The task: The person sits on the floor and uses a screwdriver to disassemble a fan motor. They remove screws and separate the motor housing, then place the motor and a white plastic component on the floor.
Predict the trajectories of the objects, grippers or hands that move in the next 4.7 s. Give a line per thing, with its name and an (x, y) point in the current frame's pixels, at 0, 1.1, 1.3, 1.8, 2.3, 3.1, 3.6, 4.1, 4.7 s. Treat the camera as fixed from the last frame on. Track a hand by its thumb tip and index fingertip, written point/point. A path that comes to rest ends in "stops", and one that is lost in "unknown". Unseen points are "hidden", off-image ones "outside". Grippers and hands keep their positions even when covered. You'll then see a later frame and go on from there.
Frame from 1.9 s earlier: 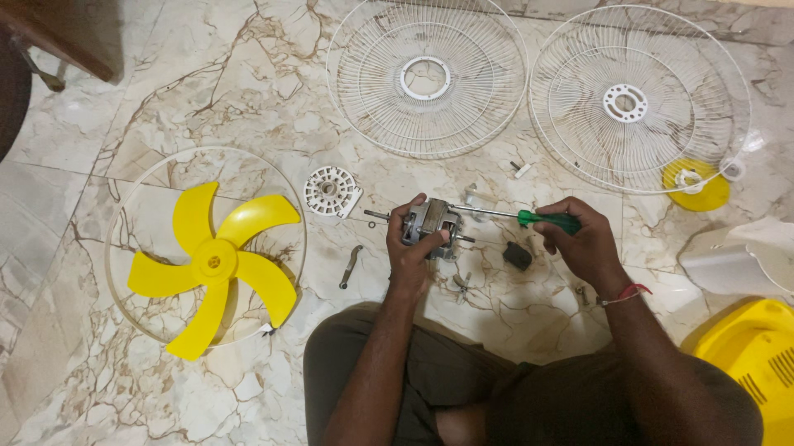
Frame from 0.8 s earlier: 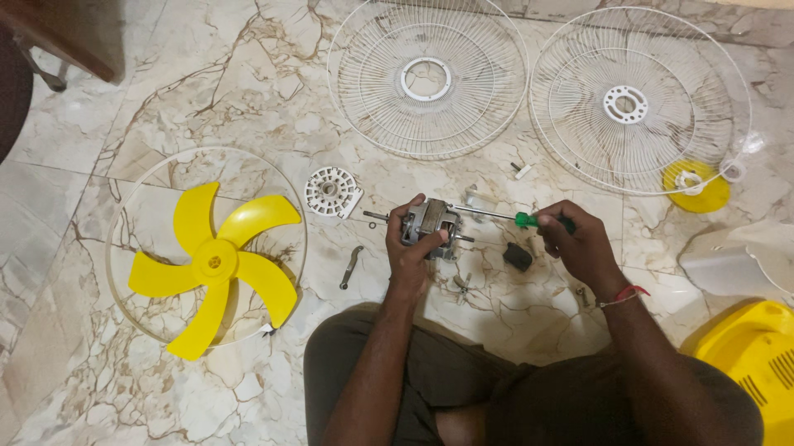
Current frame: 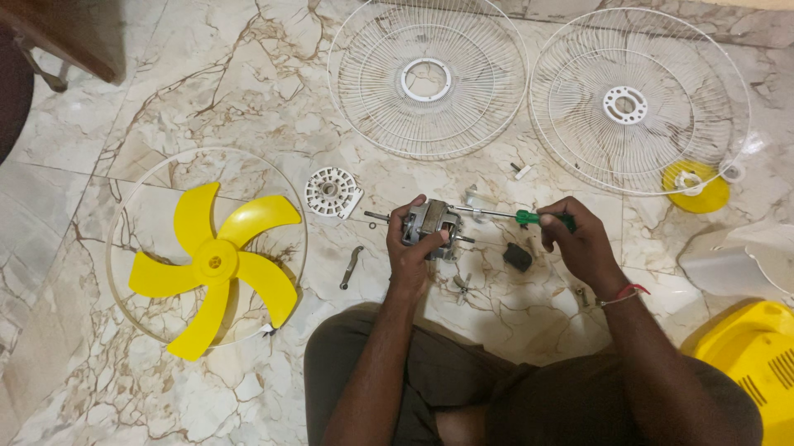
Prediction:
right hand: (543, 219)/(542, 219) (541, 217)/(536, 223) (538, 221)/(536, 218) (538, 224)/(539, 217) (532, 234)/(542, 211) (533, 228)/(540, 213) (536, 224)/(543, 215) (533, 226)/(534, 219) (539, 219)/(535, 222)

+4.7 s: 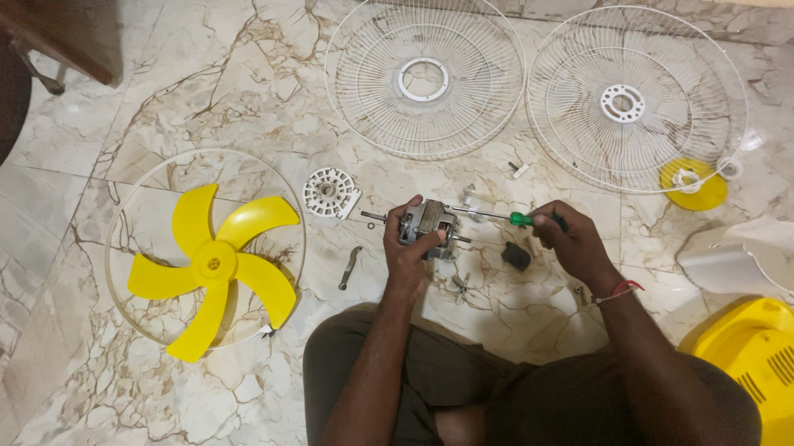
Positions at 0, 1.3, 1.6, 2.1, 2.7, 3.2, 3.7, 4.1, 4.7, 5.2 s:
green-handled screwdriver: (511, 218) (517, 224) (516, 223) (518, 223) (520, 226) (521, 231) stops
left hand: (441, 235)/(421, 201) (446, 237)/(426, 203) (447, 238)/(427, 203) (447, 239)/(428, 203) (452, 241)/(433, 206) stops
right hand: (539, 219)/(535, 222) (531, 233)/(533, 225) (528, 236)/(536, 223) (531, 233)/(531, 223) (525, 240)/(533, 221) (528, 231)/(528, 227) (522, 241)/(530, 224) (526, 237)/(526, 225) (523, 243)/(529, 228) (526, 248)/(532, 221)

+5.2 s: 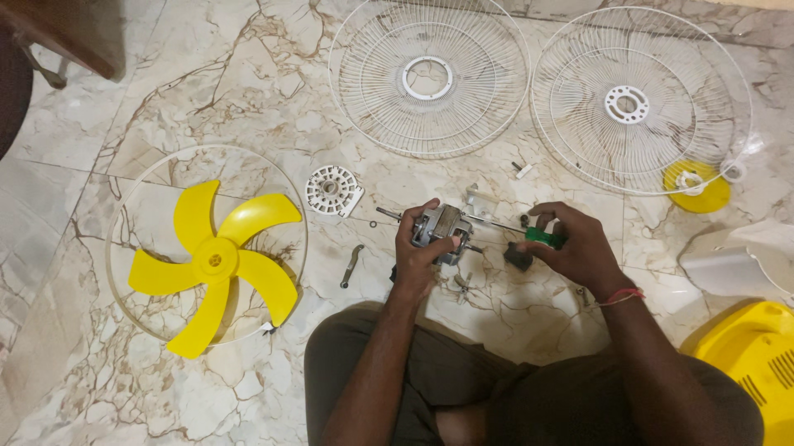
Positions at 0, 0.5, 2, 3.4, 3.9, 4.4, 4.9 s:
right hand: (526, 247)/(532, 220) (526, 244)/(535, 231) (520, 254)/(529, 228) (523, 246)/(534, 235) (519, 249)/(527, 229) (520, 247)/(533, 236) (520, 246)/(524, 234)

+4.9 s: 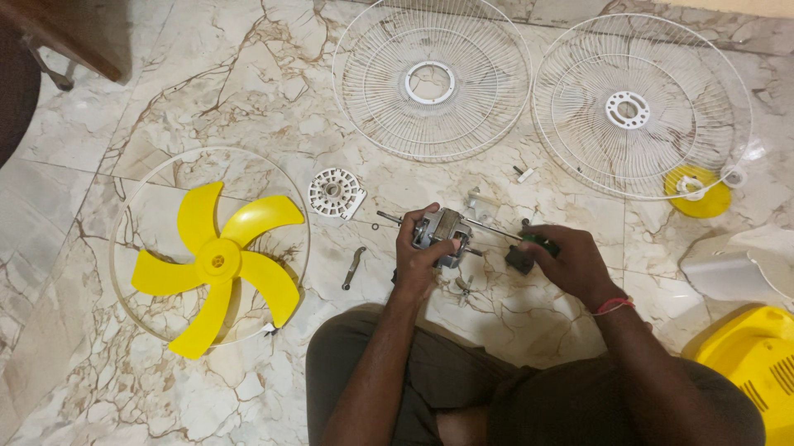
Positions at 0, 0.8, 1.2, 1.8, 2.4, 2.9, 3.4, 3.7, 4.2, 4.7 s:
green-handled screwdriver: (521, 239) (521, 235) (519, 240) (520, 244) (515, 249) (515, 257) (511, 263) stops
left hand: (455, 244)/(437, 208) (456, 236)/(438, 209) (460, 243)/(437, 209) (456, 247)/(443, 207) (448, 250)/(442, 210) (450, 249)/(443, 211) (445, 255)/(440, 212) stops
right hand: (521, 248)/(526, 236) (525, 250)/(530, 233) (519, 255)/(525, 232) (520, 258)/(524, 237) (519, 264)/(521, 243) (511, 270)/(513, 249) (510, 276)/(510, 253) (511, 275)/(511, 269) (508, 280)/(514, 260) (509, 278)/(514, 262)

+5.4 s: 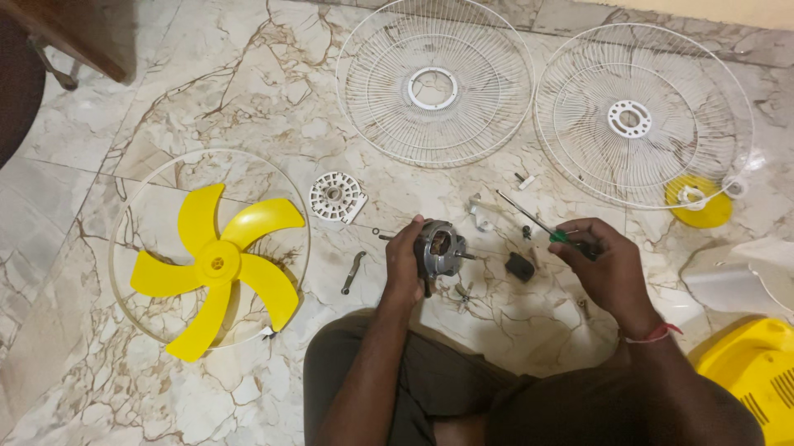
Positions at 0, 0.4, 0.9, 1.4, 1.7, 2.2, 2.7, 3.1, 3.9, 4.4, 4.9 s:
green-handled screwdriver: (551, 232) (516, 262) (510, 264) (509, 265) (507, 274) (505, 285) (503, 290) (499, 287) (513, 265) (508, 271) (504, 274)
left hand: (417, 220)/(433, 224) (430, 225)/(442, 229) (432, 228)/(445, 230) (439, 232)/(441, 228) (436, 236)/(435, 232) (435, 240)/(431, 235) (434, 241)/(431, 235) (433, 241)/(429, 236) (407, 212)/(425, 219) (411, 213)/(433, 222) (432, 220)/(433, 228)
right hand: (550, 248)/(555, 231) (526, 276)/(527, 255) (519, 278)/(518, 258) (516, 280)/(515, 263) (513, 289)/(510, 267) (513, 299)/(506, 275) (506, 302)/(503, 283) (503, 302)/(493, 276) (522, 281)/(522, 260) (516, 283)/(513, 263) (510, 289)/(508, 268)

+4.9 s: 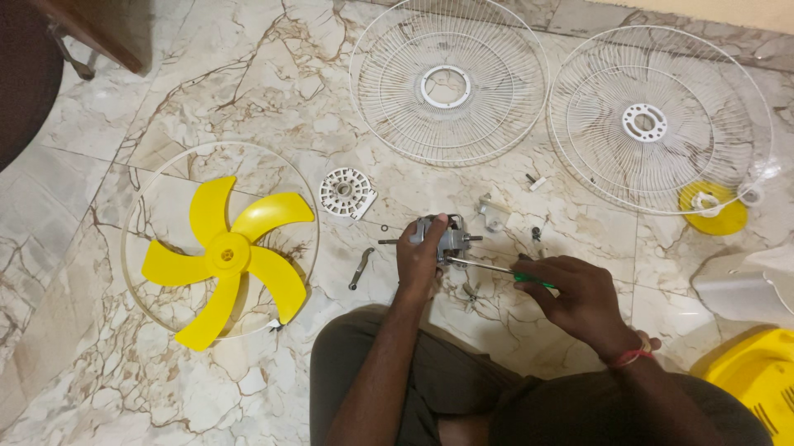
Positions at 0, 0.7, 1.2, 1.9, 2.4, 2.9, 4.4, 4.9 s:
green-handled screwdriver: (512, 273) (512, 277) (512, 283) (510, 285) (509, 288) (508, 279) (535, 272) (533, 268)
left hand: (441, 217)/(442, 225) (453, 222)/(446, 227) (449, 222)/(447, 230) (445, 225)/(439, 234) (448, 223)/(440, 232) (427, 210)/(442, 220) (445, 219)/(450, 220) (441, 214)/(448, 221)
right hand: (518, 288)/(517, 267) (521, 291)/(515, 271) (515, 298)/(510, 274) (513, 305)/(502, 277) (517, 307)/(500, 284) (506, 297)/(499, 270) (535, 282)/(533, 265) (523, 277)/(525, 265)

